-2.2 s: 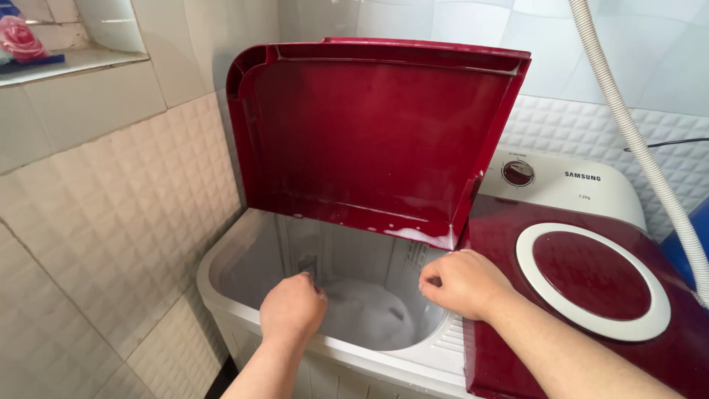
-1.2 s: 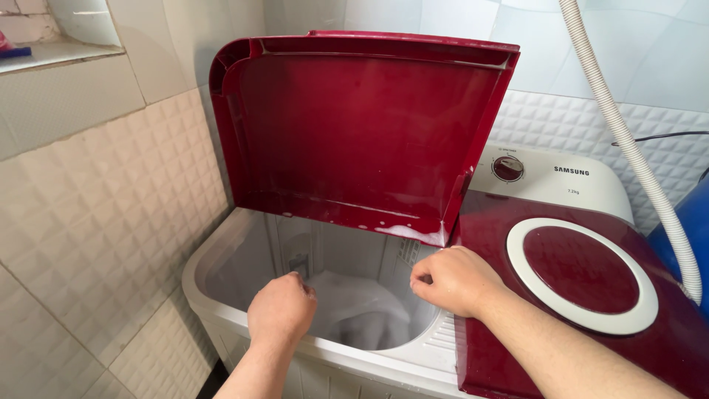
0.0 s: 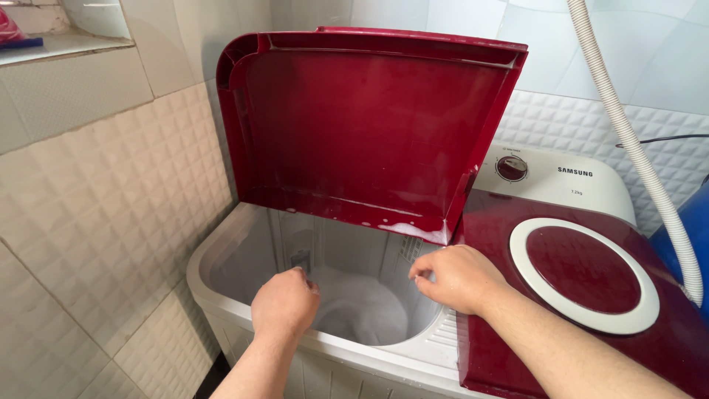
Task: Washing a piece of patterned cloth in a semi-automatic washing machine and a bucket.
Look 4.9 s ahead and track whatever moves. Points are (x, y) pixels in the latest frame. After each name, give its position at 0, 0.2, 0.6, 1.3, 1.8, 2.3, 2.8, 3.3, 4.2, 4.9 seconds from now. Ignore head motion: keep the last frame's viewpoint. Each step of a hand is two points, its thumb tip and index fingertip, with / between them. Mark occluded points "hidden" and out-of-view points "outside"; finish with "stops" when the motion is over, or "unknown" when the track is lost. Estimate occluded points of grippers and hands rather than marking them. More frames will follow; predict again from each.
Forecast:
left hand: (307, 285)/(304, 288) (307, 286)/(303, 290) (309, 287)/(303, 287) (306, 286)/(302, 289) (307, 285)/(302, 287) (309, 295)/(296, 282) (309, 293)/(301, 297) (310, 289)/(293, 283) (310, 289)/(299, 292) (296, 296)/(308, 279)

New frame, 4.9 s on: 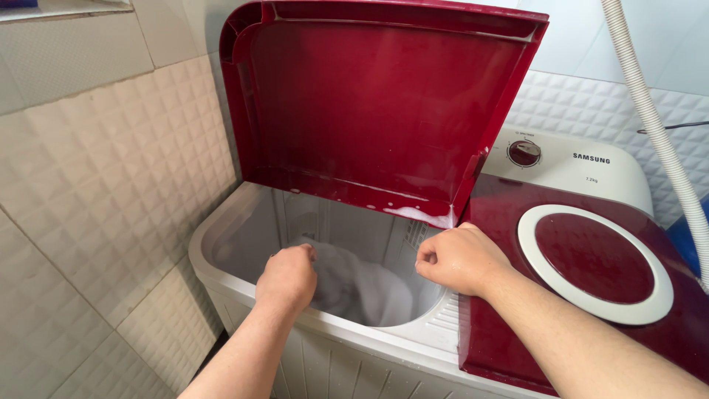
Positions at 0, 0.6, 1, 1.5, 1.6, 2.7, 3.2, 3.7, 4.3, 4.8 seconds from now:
left hand: (299, 274)/(312, 258) (301, 260)/(322, 245) (306, 265)/(323, 251) (310, 270)/(312, 271) (310, 270)/(312, 271) (308, 264)/(308, 269) stops

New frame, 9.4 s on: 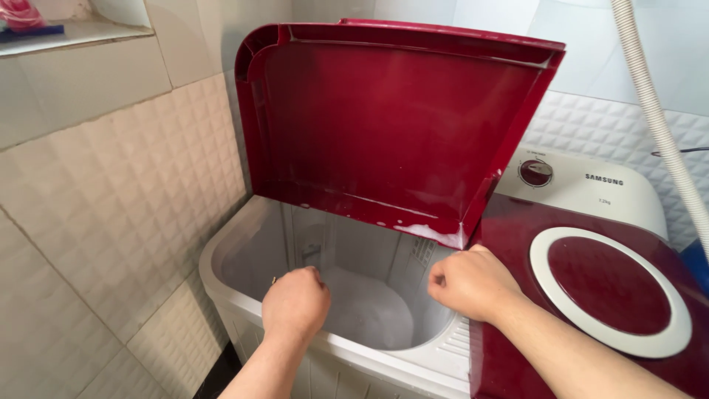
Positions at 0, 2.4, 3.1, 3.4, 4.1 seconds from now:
patterned cloth: hidden (352, 260) (331, 268) (315, 245) (328, 271)
left hand: (314, 286)/(318, 288) (316, 310)/(322, 292) (311, 214)/(301, 213) (290, 206)/(288, 197) (255, 244)/(252, 235)
right hand: (438, 285)/(439, 293) (357, 242)/(353, 232) (368, 291)/(374, 283) (363, 282)/(371, 294) (393, 253)/(392, 256)

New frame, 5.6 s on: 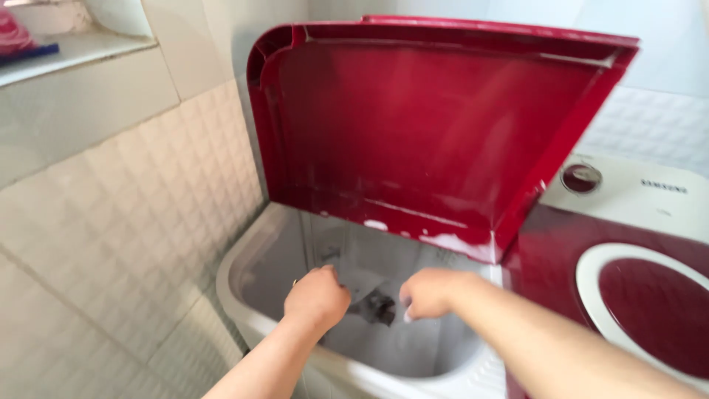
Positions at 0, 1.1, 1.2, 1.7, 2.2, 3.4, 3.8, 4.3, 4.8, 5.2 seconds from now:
left hand: (339, 289)/(332, 281) (374, 320)/(362, 313) (372, 319)/(362, 312) stops
right hand: (410, 319)/(407, 306) (474, 325)/(477, 322) (471, 324)/(475, 320) (470, 322)/(472, 318) stops

